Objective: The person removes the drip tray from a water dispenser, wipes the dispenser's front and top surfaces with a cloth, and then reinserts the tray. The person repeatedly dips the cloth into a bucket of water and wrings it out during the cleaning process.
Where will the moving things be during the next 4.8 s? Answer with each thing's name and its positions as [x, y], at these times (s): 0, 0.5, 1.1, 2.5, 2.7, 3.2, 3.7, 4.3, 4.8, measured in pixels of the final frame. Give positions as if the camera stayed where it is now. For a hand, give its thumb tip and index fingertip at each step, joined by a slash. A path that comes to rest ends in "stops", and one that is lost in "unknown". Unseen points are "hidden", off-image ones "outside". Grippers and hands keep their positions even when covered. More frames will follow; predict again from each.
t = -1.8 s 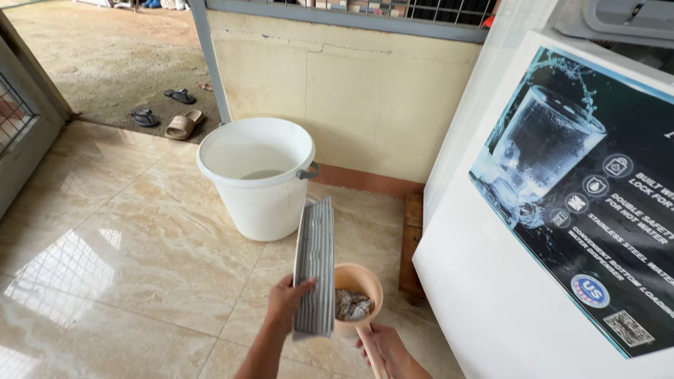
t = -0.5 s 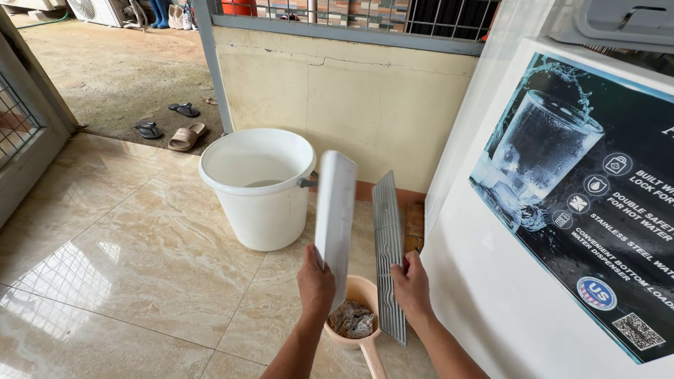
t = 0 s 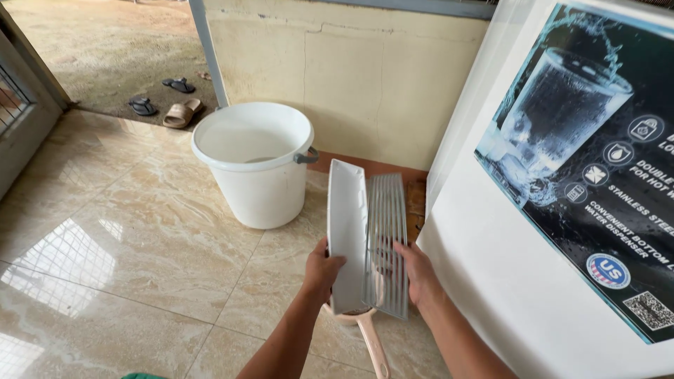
white plastic drip tray: [348, 237] [389, 262] [370, 287] [354, 256] stops
gray slotted drip tray grille: [388, 245] [393, 257] [370, 286] [346, 254] stops
gray cleaning cloth: [352, 298] [354, 298] [328, 220] [334, 180] [309, 137] [269, 81] [274, 99] [257, 114] [302, 152]
left hand: [343, 257]/[338, 235] [354, 292]/[359, 286] [307, 195]/[315, 199] [332, 169]/[335, 175] [308, 126]/[304, 132] [257, 67]/[270, 87] [270, 101]/[274, 106] [249, 104]/[250, 102] [288, 136]/[286, 141]
right hand: [396, 244]/[391, 242] [402, 256]/[399, 251] [376, 280]/[371, 274] [350, 176]/[335, 182] [332, 127]/[311, 135] [270, 69]/[271, 87] [267, 89]/[270, 101] [283, 110]/[299, 110] [334, 158]/[339, 138]

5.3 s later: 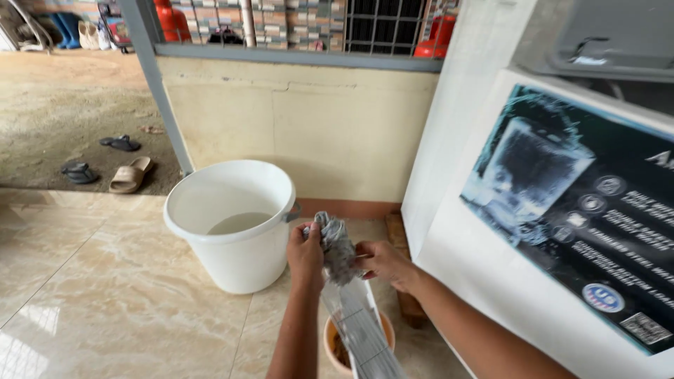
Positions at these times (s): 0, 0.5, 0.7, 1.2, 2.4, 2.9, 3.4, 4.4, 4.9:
gray cleaning cloth: [335, 248] [402, 170] [473, 64] [568, 70] outside outside outside outside outside
left hand: [314, 225]/[315, 228] [349, 139]/[351, 131] [427, 56]/[420, 36] [580, 69]/[573, 65] outside outside outside outside outside
right hand: [351, 261]/[348, 259] [448, 120]/[434, 130] [541, 10]/[520, 18] [581, 85]/[564, 78] outside outside outside outside outside

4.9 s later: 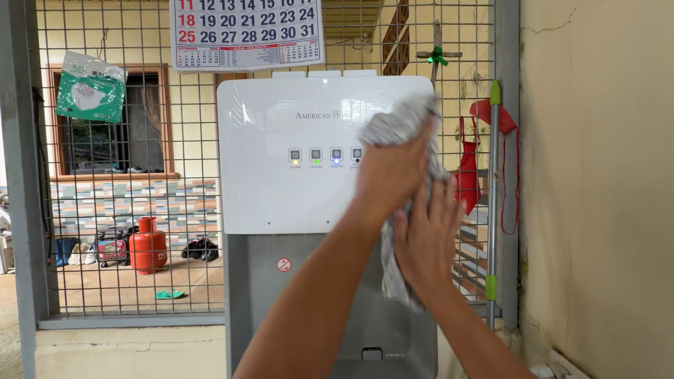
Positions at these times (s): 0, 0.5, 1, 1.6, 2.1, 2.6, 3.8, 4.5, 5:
gray cleaning cloth: [400, 158] [418, 265] [428, 313] [363, 166] [234, 133] [351, 235] [373, 308] [299, 357] [360, 370]
left hand: [423, 152]/[428, 117] [412, 266]/[426, 255] [388, 260]/[380, 273] [420, 167]/[421, 133] [276, 110]/[258, 75] [378, 244]/[392, 213] [418, 330]/[415, 306] [343, 363]/[339, 357] outside
right hand: [397, 210]/[423, 178] [414, 304]/[432, 272] [443, 242]/[432, 249] [436, 182]/[438, 165] [339, 177]/[328, 139] [404, 229]/[403, 219] [404, 265]/[402, 251] [392, 316]/[384, 314] [396, 314]/[388, 316]

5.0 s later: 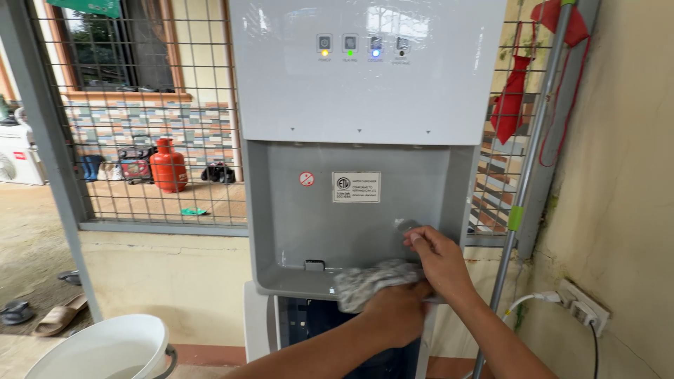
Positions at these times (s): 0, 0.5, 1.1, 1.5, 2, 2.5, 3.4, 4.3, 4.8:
gray cleaning cloth: [374, 282] [278, 236] [291, 200] [328, 201] [423, 190] [436, 177] [345, 185] [283, 186] [353, 213]
left hand: [428, 307]/[419, 303] [297, 230]/[294, 230] [332, 187]/[314, 159] [366, 195]/[350, 159] [422, 192]/[412, 166] [418, 158]/[418, 144] [320, 162]/[321, 152] [256, 163]/[254, 148] [401, 201]/[387, 171]
right hand: [415, 235]/[406, 237] [342, 258]/[340, 256] [317, 256]/[324, 234] [337, 246]/[338, 240] [417, 239]/[411, 240] [449, 226]/[449, 212] [356, 243]/[361, 223] [308, 246]/[324, 204] [425, 221]/[434, 195]

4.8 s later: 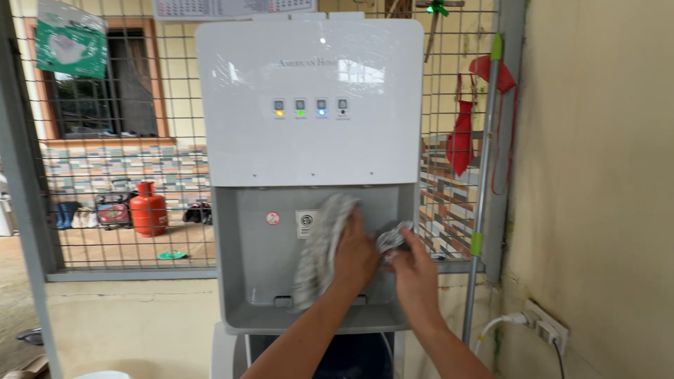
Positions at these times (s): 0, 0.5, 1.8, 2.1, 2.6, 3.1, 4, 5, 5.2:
gray cleaning cloth: [329, 247] [378, 292] [275, 320] [254, 313] [262, 244] [314, 262] [385, 282] outside outside
left hand: [372, 235]/[358, 208] [421, 316]/[404, 277] [309, 320]/[312, 309] [272, 289]/[274, 292] [297, 256]/[281, 224] [351, 282]/[355, 248] [424, 310]/[422, 295] outside outside
right hand: [392, 251]/[399, 228] [427, 287]/[424, 274] [366, 302]/[364, 296] [331, 314]/[327, 308] [289, 294]/[285, 285] [355, 270]/[344, 273] [447, 274]/[442, 271] [305, 322]/[299, 329] [296, 333]/[291, 352]

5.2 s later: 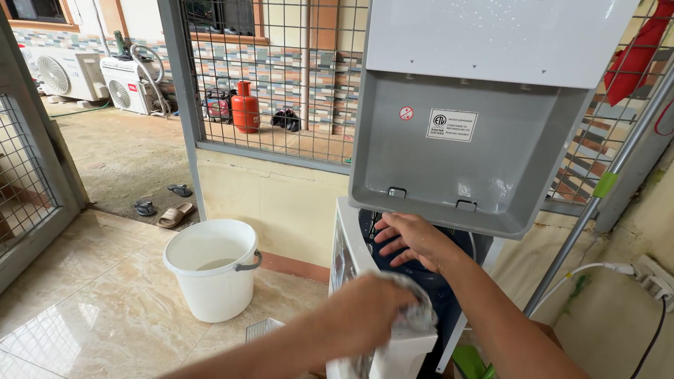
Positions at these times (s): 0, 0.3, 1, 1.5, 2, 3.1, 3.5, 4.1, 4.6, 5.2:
white plastic drip tray: [270, 335] [270, 335] [270, 335] [257, 377] [204, 328] [344, 222] [416, 228] [422, 237] stops
gray slotted drip tray grille: [260, 335] [260, 335] [260, 335] [250, 378] [190, 330] [285, 193] [430, 219] [431, 233] [419, 192] [418, 221]
gray cleaning cloth: [400, 307] [369, 240] [337, 266] stops
left hand: [387, 329]/[404, 312] [391, 226]/[371, 219] [247, 322]/[241, 322] outside [222, 357]/[225, 369] [298, 217]/[284, 163] [397, 241]/[373, 180] [388, 267]/[376, 206] [373, 188]/[367, 191] [393, 227]/[373, 199]
right hand: [391, 215]/[382, 230] [404, 199]/[393, 205] [280, 253]/[283, 248] [292, 327]/[290, 333] [290, 303]/[293, 319] [394, 192]/[356, 183] [451, 202]/[409, 188] [457, 216]/[415, 202] [458, 224]/[423, 213] [457, 217]/[420, 205]

